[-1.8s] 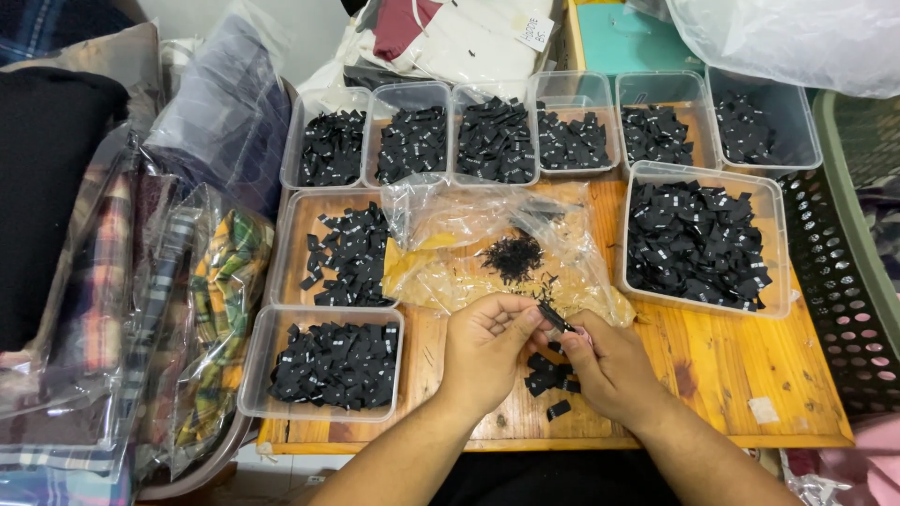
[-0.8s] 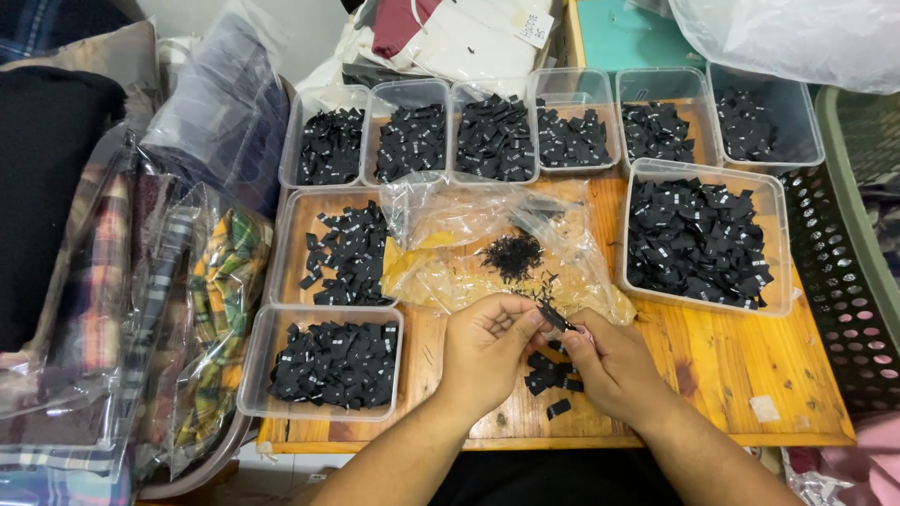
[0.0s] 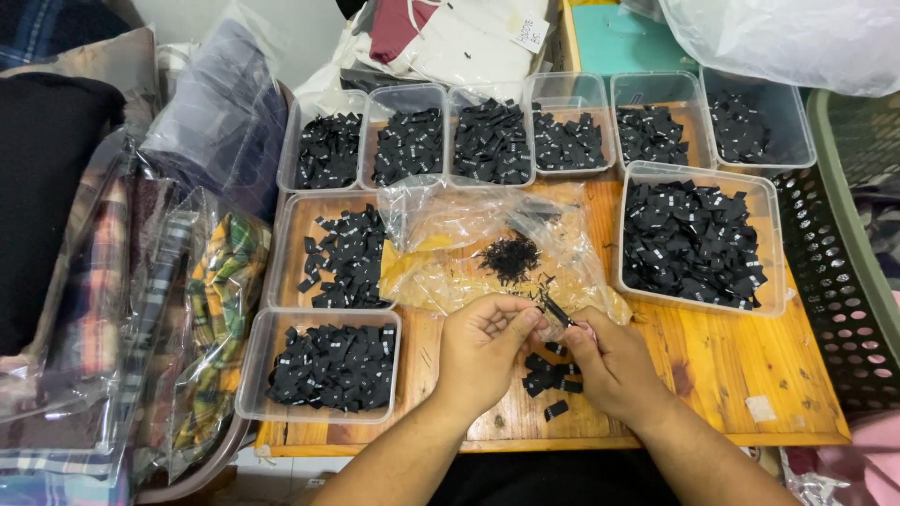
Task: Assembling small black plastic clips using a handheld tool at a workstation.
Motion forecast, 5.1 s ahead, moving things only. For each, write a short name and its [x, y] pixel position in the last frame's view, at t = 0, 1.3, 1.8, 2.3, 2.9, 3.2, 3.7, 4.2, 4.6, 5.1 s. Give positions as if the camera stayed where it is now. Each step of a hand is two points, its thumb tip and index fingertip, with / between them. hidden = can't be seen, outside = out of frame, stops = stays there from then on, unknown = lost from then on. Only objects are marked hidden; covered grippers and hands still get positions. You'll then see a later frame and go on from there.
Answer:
pink-handled thread snips: [567, 320] hidden hidden [774, 381] [590, 307] [589, 302] [581, 306] [555, 327] stops
left hand: [535, 313]/[540, 311] [535, 322]/[540, 302] [537, 324]/[518, 315] [533, 319]/[532, 308] [544, 328]/[536, 301] [545, 323]/[545, 305] [533, 314]/[538, 318] stops
right hand: [572, 330]/[566, 345] [778, 447]/[734, 459] [882, 462]/[842, 474] [713, 388]/[724, 424] [557, 320]/[555, 317] [557, 313]/[557, 326] [560, 309]/[566, 333] [560, 339]/[547, 342] stops

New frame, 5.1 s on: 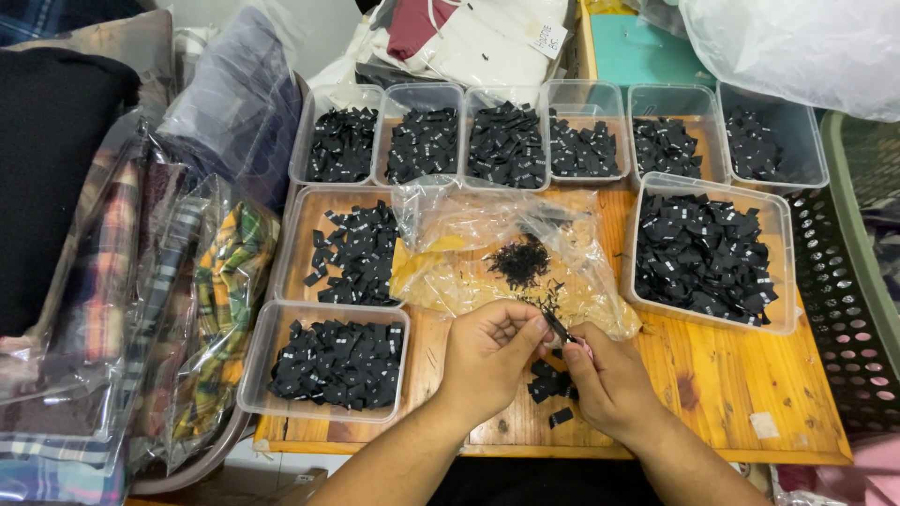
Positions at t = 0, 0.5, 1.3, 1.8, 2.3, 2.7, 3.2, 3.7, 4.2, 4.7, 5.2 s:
pink-handled thread snips: [565, 335] [564, 335] [564, 331] [577, 323] [594, 330] [599, 322] [593, 297] [574, 301] [593, 304] [602, 275] [608, 240]
small black fabric label: [547, 316] [545, 315] [547, 315] [534, 309] [540, 312] [543, 316] [543, 306] [551, 308] [550, 305] [551, 287] [557, 253]
left hand: [545, 321]/[550, 328] [543, 321]/[548, 328] [542, 318]/[548, 322] [518, 307]/[543, 302] [516, 306]/[545, 304] [527, 312]/[548, 304] [529, 309]/[546, 293] [551, 326]/[549, 286] [542, 317]/[544, 287] [536, 308]/[541, 280] [525, 304]/[525, 274]
right hand: [569, 348]/[558, 354] [568, 347]/[566, 362] [571, 338]/[569, 363] [585, 332]/[575, 358] [568, 339]/[565, 335] [573, 326]/[564, 320] [573, 305]/[565, 297] [556, 304]/[555, 297] [565, 310]/[562, 305] [565, 288]/[569, 301] [577, 244]/[573, 266]

